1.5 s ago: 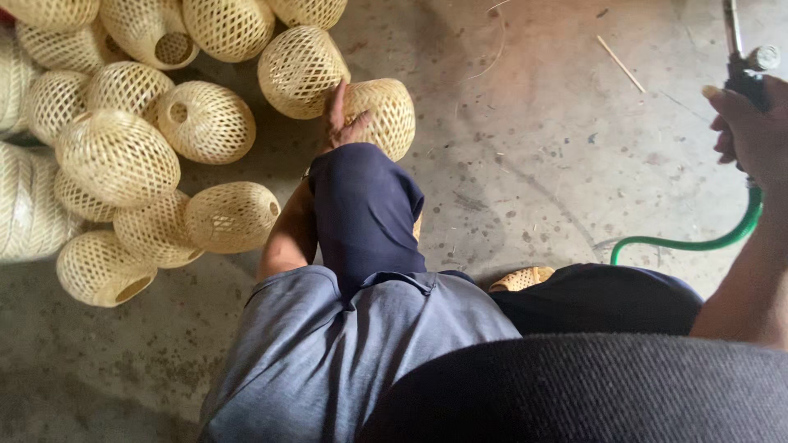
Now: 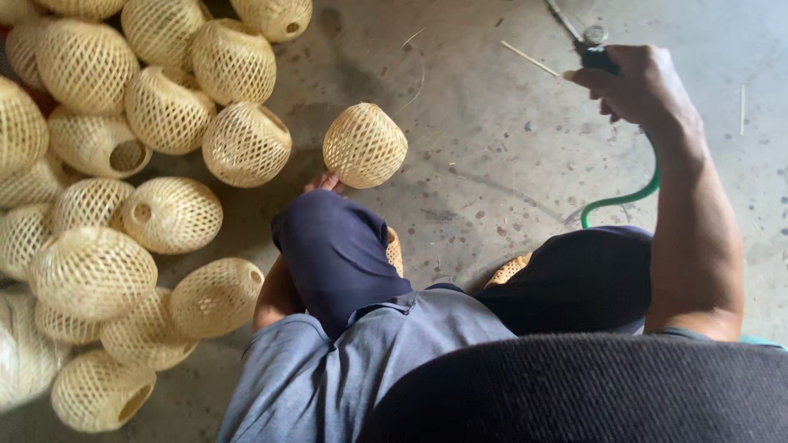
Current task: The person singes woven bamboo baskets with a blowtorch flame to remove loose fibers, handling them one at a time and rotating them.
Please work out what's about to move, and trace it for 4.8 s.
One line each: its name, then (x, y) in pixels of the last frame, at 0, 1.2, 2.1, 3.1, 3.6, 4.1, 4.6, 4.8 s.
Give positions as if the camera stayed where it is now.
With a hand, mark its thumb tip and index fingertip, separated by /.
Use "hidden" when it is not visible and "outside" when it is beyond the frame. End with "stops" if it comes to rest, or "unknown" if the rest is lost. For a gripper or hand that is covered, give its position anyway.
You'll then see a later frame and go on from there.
blowtorch with green hose: (589, 49) (605, 69) (538, 69) (525, 75) (534, 62) (530, 67) (548, 68) (550, 80)
woven bamboo basket: (364, 145) (370, 80) (354, 24) outside outside outside (368, 16) (361, 27)
left hand: (334, 176)/(336, 173) (366, 117)/(357, 89) (325, 19)/(325, 20) outside/(322, 1) outside/(329, 15) (351, 5)/(332, 17) (338, 14)/(326, 17) (309, 9)/(312, 13)
right hand: (574, 76)/(591, 80) (588, 96)/(606, 104) (527, 90)/(544, 96) (521, 94)/(534, 106) (522, 87)/(535, 99) (526, 87)/(539, 104) (537, 88)/(553, 108) (547, 100)/(565, 120)

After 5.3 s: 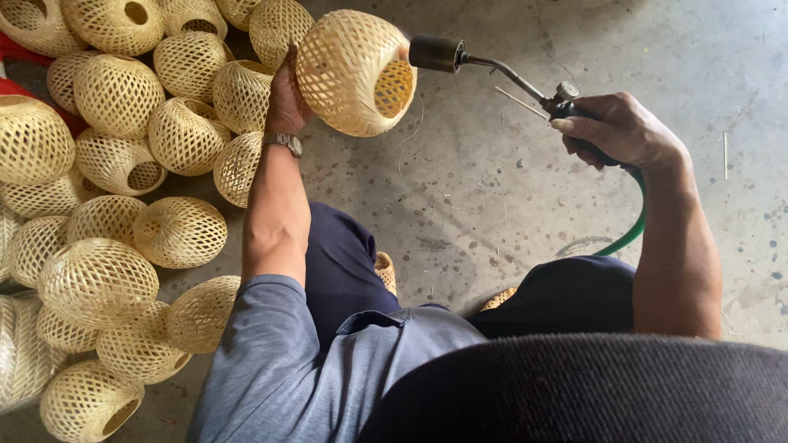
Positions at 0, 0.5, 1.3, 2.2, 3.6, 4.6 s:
blowtorch with green hose: (557, 106) (557, 102) (553, 87) (528, 96) (541, 92) (539, 98)
woven bamboo basket: (356, 73) (347, 52) (358, 27) (368, 27) (357, 39) (343, 34)
left hand: (292, 48)/(318, 49) (298, 58)/(332, 57) (302, 43)/(344, 47) (318, 38)/(331, 43) (292, 44)/(316, 35) (283, 49)/(295, 31)
right hand: (554, 124)/(570, 144) (554, 120)/(568, 140) (545, 111)/(553, 126) (524, 117)/(535, 128) (535, 112)/(545, 124) (533, 121)/(547, 136)

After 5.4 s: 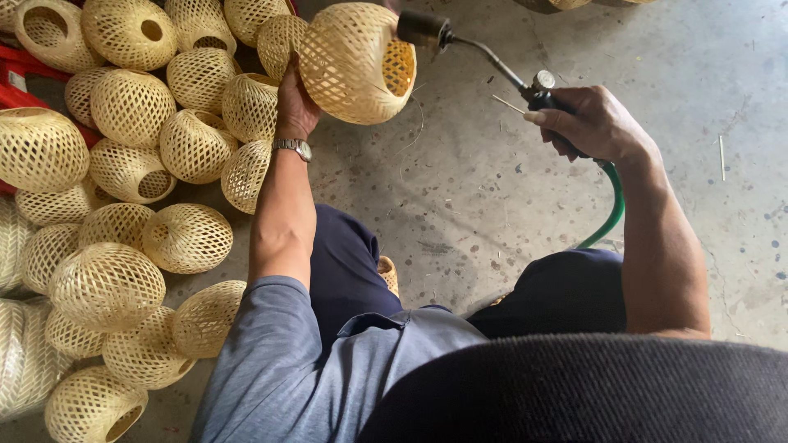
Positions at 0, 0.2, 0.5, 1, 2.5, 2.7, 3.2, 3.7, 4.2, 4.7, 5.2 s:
blowtorch with green hose: (536, 95) (535, 103) (550, 107) (539, 104) (534, 87) (519, 82) (472, 73) (427, 109) (440, 117) (452, 101) (447, 105)
woven bamboo basket: (357, 63) (361, 70) (355, 67) (360, 67) (472, 129) (469, 127) (336, 65) (303, 56) (299, 44) (286, 49) (284, 51)
left hand: (292, 55)/(314, 47) (296, 55)/(316, 49) (290, 57)/(315, 47) (296, 53)/(321, 52) (433, 89)/(428, 67) (468, 174)/(482, 130) (347, 83)/(336, 81) (261, 64)/(269, 64) (249, 62)/(256, 54) (260, 59)/(260, 52) (283, 56)/(282, 58)
right hand: (531, 118)/(543, 133) (536, 122)/(545, 133) (550, 124)/(564, 141) (536, 124)/(549, 139) (510, 110)/(533, 114) (495, 108)/(518, 112) (461, 91)/(472, 107) (423, 127)/(437, 139) (440, 128)/(453, 143) (447, 118)/(461, 133) (441, 123)/(454, 137)

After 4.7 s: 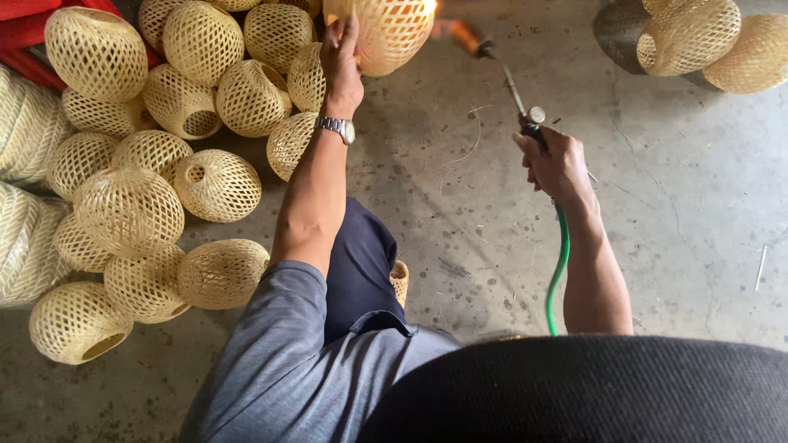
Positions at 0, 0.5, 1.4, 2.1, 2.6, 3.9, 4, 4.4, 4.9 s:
blowtorch with green hose: (528, 124) (522, 127) (551, 122) (595, 155) (616, 163) (589, 161) (595, 154) (593, 150) (578, 144)
woven bamboo basket: (379, 27) (379, 28) (408, 36) (427, 99) (417, 106) (425, 49) (428, 49) (429, 44) (434, 45)
left hand: (352, 29)/(353, 22) (377, 33)/(374, 34) (419, 56)/(413, 59) (418, 54)/(419, 56) (379, 46)/(390, 48) (378, 45)/(411, 49) (378, 45)/(410, 49) (379, 46)/(397, 51) (396, 35)/(399, 50)
right hand: (518, 139)/(525, 157) (511, 142)/(517, 159) (545, 138)/(551, 148) (590, 169)/(598, 190) (614, 176)/(625, 205) (592, 171)/(598, 194) (593, 169)/(596, 189) (587, 167)/(590, 185) (571, 160)/(576, 179)

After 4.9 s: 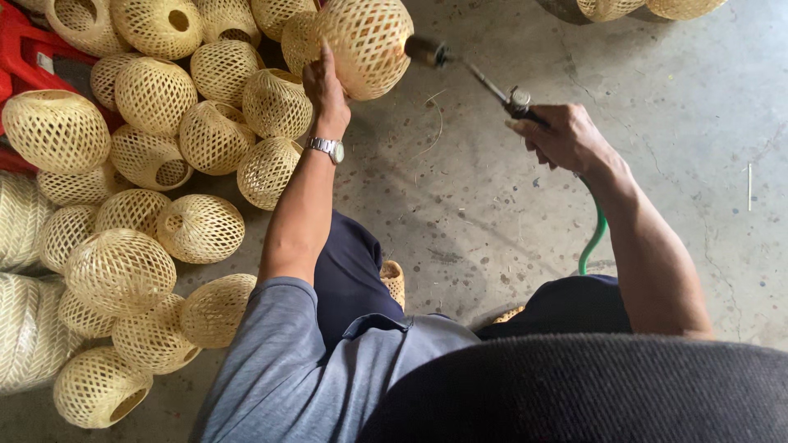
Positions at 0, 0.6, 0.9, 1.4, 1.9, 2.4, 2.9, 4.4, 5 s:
blowtorch with green hose: (516, 107) (531, 103) (531, 112) (537, 96) (528, 112) (553, 94) (647, 83) (647, 87) (688, 170)
woven bamboo basket: (361, 46) (359, 47) (348, 52) (346, 70) (340, 42) (370, 80) (483, 52) stops
left hand: (322, 45)/(331, 58) (304, 48)/(315, 44) (290, 55)/(307, 42) (289, 53)/(309, 41) (291, 53)/(307, 42) (333, 60)/(334, 81) (442, 106)/(428, 93) (296, 197)/(289, 189) (250, 183)/(223, 194)
right hand: (513, 125)/(524, 142) (530, 118)/(541, 137) (531, 123)/(547, 146) (536, 111)/(548, 134) (528, 121)/(544, 143) (551, 109)/(560, 125) (628, 100)/(636, 123) (632, 103)/(632, 115) (652, 119)/(657, 141)

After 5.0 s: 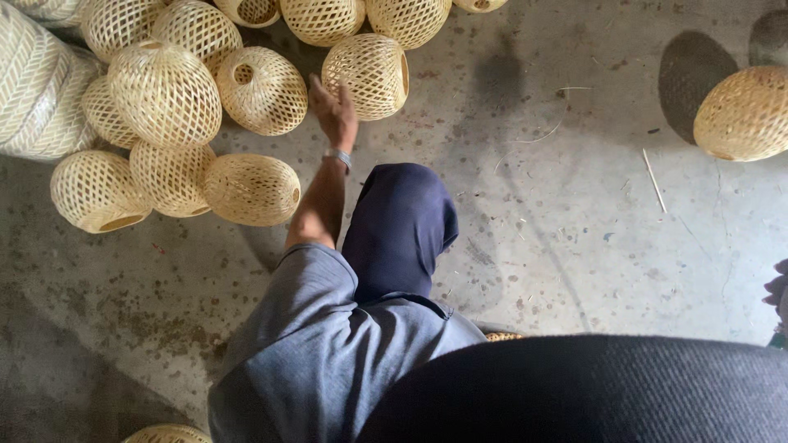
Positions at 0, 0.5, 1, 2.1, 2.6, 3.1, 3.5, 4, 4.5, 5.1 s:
blowtorch with green hose: (781, 335) (785, 234) (782, 225) (679, 190) (695, 186) (703, 183) (708, 173) (701, 180) (733, 210) (781, 227)
woven bamboo basket: (366, 76) (386, 93) (412, 108) (550, 14) outside outside outside outside (546, 45) (515, 54)
left hand: (348, 81)/(314, 75) (367, 105)/(336, 75) (402, 139)/(383, 85) outside/(513, 5) outside outside outside/(521, 7) (557, 20)/(524, 18) outside/(509, 2) outside/(503, 11)
right hand: (787, 269)/(770, 289) (776, 243)/(756, 273) (755, 236)/(747, 259) (673, 206)/(671, 216) (682, 197)/(680, 214) (686, 196)/(680, 217) (686, 188)/(678, 205) (684, 196)/(682, 211) (722, 229)/(716, 246) (765, 247)/(755, 270)

